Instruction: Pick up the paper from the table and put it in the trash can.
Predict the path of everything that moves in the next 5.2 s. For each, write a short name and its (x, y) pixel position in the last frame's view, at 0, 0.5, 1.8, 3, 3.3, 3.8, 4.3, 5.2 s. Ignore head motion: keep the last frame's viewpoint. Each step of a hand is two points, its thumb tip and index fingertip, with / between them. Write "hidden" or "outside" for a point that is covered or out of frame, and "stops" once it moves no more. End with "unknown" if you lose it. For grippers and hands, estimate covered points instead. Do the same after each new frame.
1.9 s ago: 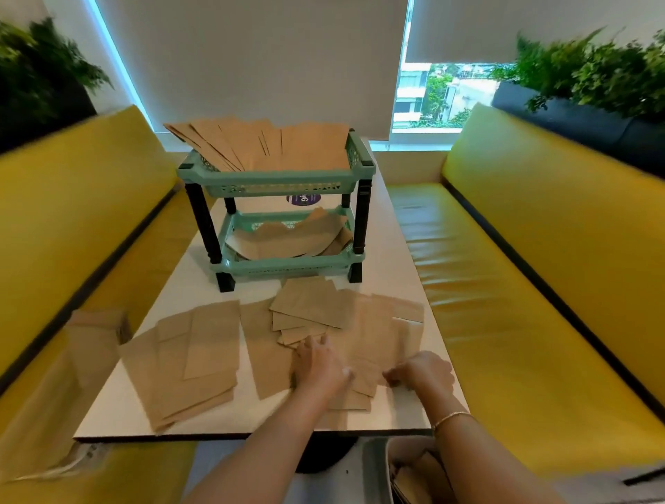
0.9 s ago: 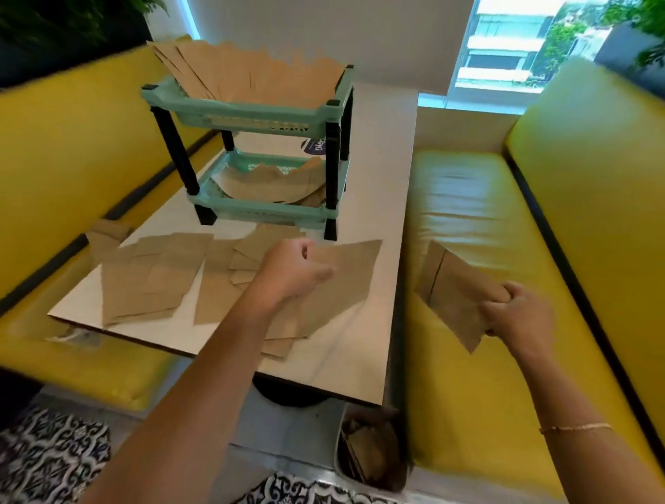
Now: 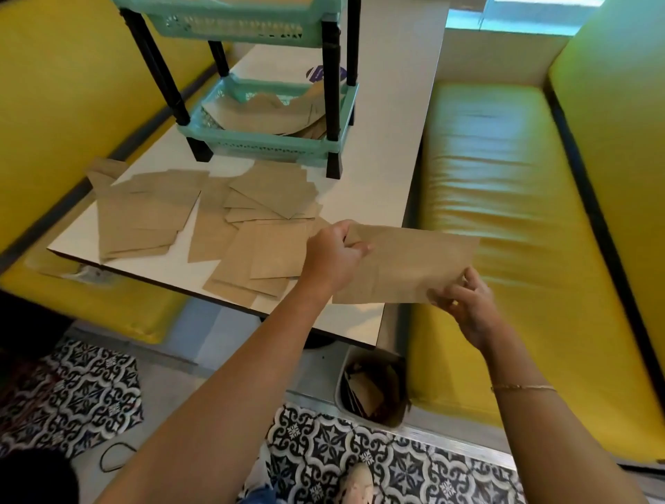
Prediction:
large brown paper bag: (405, 265) (421, 332) hidden hidden hidden hidden hidden hidden
small brown paper bag: (281, 249) (281, 249) (292, 239) (432, 292) (422, 359) (378, 375) stops
small brown paper bag: (273, 189) (273, 189) (273, 189) (341, 185) (413, 258) (424, 280) (418, 333) (351, 390)
left hand: (371, 237)/(367, 233) (380, 262)/(376, 253) (306, 254)/(300, 268) (319, 187)/(327, 190) (388, 222)/(395, 216) (390, 266)/(391, 267) (400, 298)/(407, 279) (322, 264)/(293, 235)
right hand: (435, 291)/(441, 262) (474, 344)/(466, 334) (312, 234)/(327, 250) (463, 299)/(458, 276) (435, 352)/(423, 339) (414, 319)/(434, 292) (431, 344)/(429, 341) (408, 246)/(403, 239)

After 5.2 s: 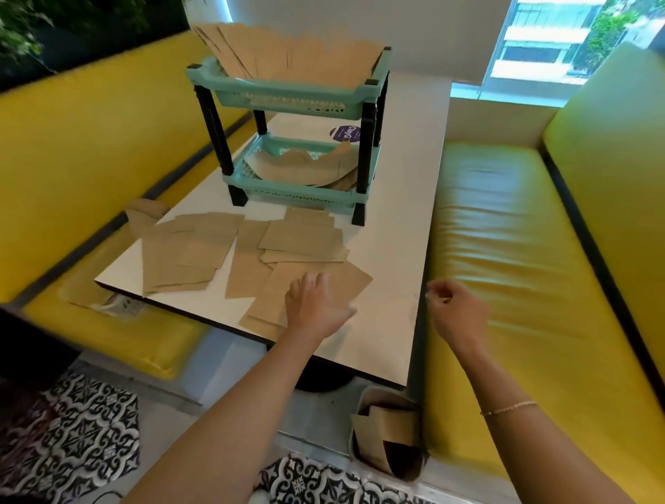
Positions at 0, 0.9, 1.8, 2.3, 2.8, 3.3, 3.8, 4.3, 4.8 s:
brown paper bag: (283, 294) (319, 303) (476, 330) (421, 413) (404, 432) (404, 432) hidden hidden hidden
small brown paper bag: (303, 239) (303, 239) (349, 204) (424, 242) (448, 339) (454, 419) (403, 430) hidden hidden
small brown paper bag: hidden hidden (340, 261) (340, 261) (340, 261) (340, 261) (340, 261) (337, 256) (350, 241)
left hand: (353, 304)/(325, 276) (355, 302)/(354, 308) (326, 225)/(323, 237) (392, 267)/(383, 280) (431, 332)/(423, 336) (451, 338)/(447, 317) (419, 303)/(418, 291) (345, 271)/(334, 249) (329, 241)/(337, 239)
right hand: (435, 290)/(428, 283) (350, 294)/(350, 307) (505, 330)/(497, 328) (418, 393)/(421, 392) (458, 336)/(493, 307) (472, 404)/(460, 396) (424, 366)/(422, 360) (392, 258)/(388, 254) (378, 267)/(398, 250)

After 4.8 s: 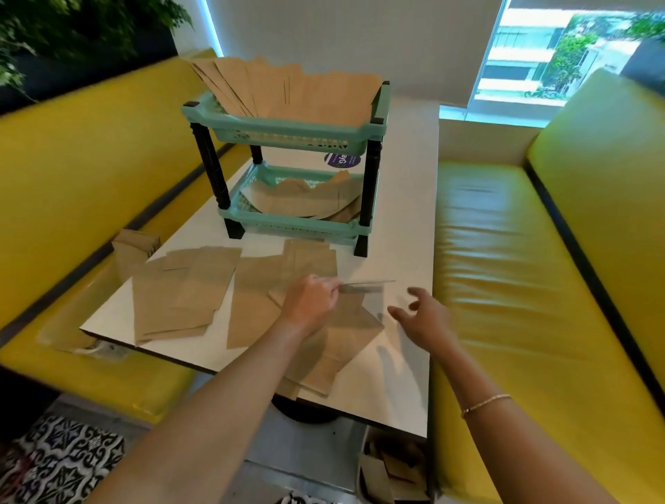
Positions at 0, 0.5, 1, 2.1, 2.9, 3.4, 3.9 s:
small brown paper bag: (362, 285) (417, 290) (487, 338) hidden hidden hidden hidden
brown paper bag: (322, 353) (320, 341) (355, 292) (476, 412) (417, 483) hidden hidden
small brown paper bag: hidden hidden hidden (309, 280) (309, 280) (309, 280) (321, 290)
left hand: (336, 281)/(343, 277) (336, 335)/(295, 305) (339, 304)/(333, 301) (466, 400)/(463, 396) (406, 367)/(401, 354) (349, 328)/(337, 300) (364, 316)/(357, 315)
right hand: (389, 307)/(407, 286) (454, 288)/(446, 293) (520, 341)/(508, 332) (512, 387)/(510, 361) (436, 443)/(427, 425) (430, 332)/(425, 325) (386, 315)/(408, 315)

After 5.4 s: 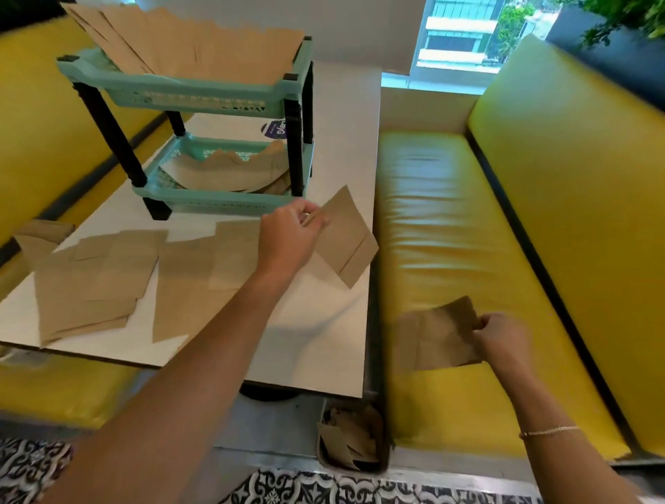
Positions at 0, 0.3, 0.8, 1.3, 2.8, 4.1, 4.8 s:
brown paper bag: (436, 335) (413, 415) (380, 418) (380, 417) hidden hidden hidden
small brown paper bag: (345, 237) (371, 282) (372, 308) (378, 308) hidden hidden hidden
small brown paper bag: (235, 255) (235, 255) (235, 255) (235, 255) (235, 255) (309, 280) (394, 268)
small brown paper bag: hidden hidden hidden hidden hidden (226, 244) (262, 237)
left hand: (327, 210)/(321, 212) (355, 260)/(348, 260) (356, 288)/(349, 288) (365, 288)/(360, 288) (264, 327)/(253, 306) (268, 286)/(262, 281) (275, 251)/(268, 252)
right hand: (481, 337)/(473, 337) (435, 392)/(430, 385) (395, 407)/(382, 406) (388, 411)/(378, 402) (387, 348)/(380, 343) (337, 275)/(334, 273) (432, 276)/(421, 270)

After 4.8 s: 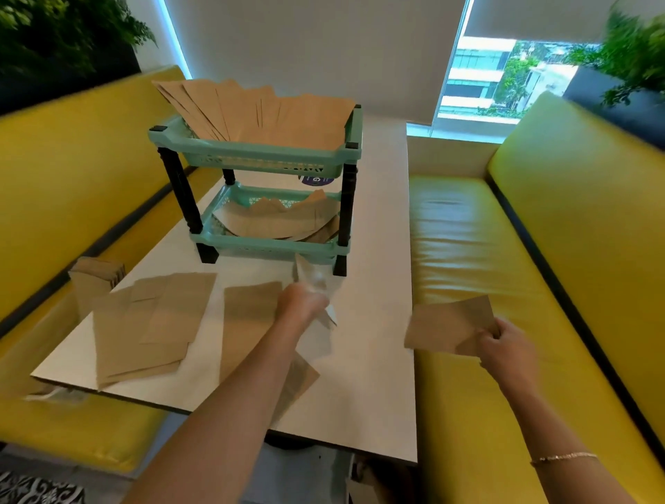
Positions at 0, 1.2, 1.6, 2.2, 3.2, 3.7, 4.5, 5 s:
small brown paper bag: (449, 325) (414, 493) (414, 493) hidden hidden hidden hidden hidden
small brown paper bag: (315, 288) (452, 383) (446, 430) (423, 481) hidden hidden hidden hidden
brown paper bag: (289, 382) (289, 382) (289, 382) (289, 382) (267, 409) (320, 386) (434, 466) hidden
large brown paper bag: (249, 327) (249, 327) (249, 327) (249, 327) (258, 330) (262, 326) (428, 389) (443, 390)
left hand: (323, 301)/(315, 301) (416, 371)/(424, 364) (413, 360)/(406, 339) (388, 365)/(381, 348) (265, 362)/(216, 351) (275, 355)/(251, 341) (410, 360)/(406, 354) (424, 358)/(422, 351)
right hand: (484, 333)/(471, 326) (458, 393)/(467, 366) (481, 444)/(464, 435) (433, 474)/(424, 471) (287, 383)/(315, 361) (359, 371)/(356, 363) (449, 472)/(440, 454) (474, 422)/(462, 398)

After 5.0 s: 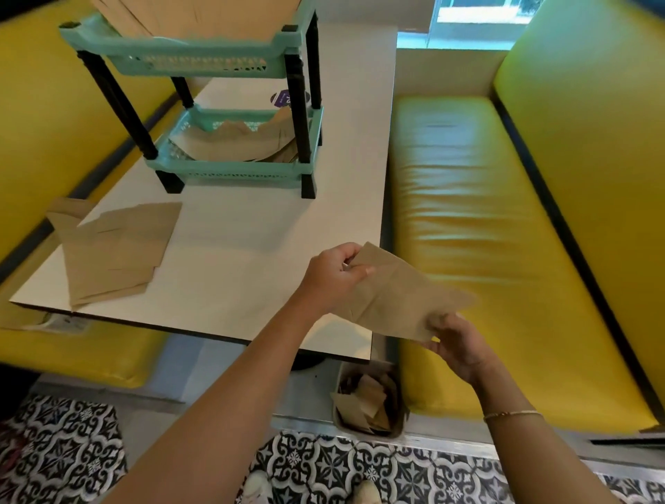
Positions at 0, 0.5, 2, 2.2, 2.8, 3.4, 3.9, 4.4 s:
large brown paper bag: (400, 296) (413, 365) hidden hidden hidden hidden hidden hidden
small brown paper bag: (144, 235) (144, 235) (148, 235) (191, 235) (352, 235) (416, 372) hidden hidden
small brown paper bag: hidden hidden hidden (147, 230) (212, 220) (417, 285) (406, 292) (444, 344)
left hand: (373, 261)/(373, 257) (370, 265)/(370, 257) (145, 262)/(141, 279) (166, 267)/(166, 277) (201, 243)/(209, 233) (374, 258)/(382, 246) (376, 268)/(388, 258) (382, 266)/(385, 255)
right hand: (424, 321)/(420, 304) (450, 360)/(440, 348) (260, 275)/(263, 271) (198, 254)/(220, 263) (344, 262)/(349, 247) (433, 360)/(428, 349) (415, 324)/(445, 302) (471, 347)/(455, 341)

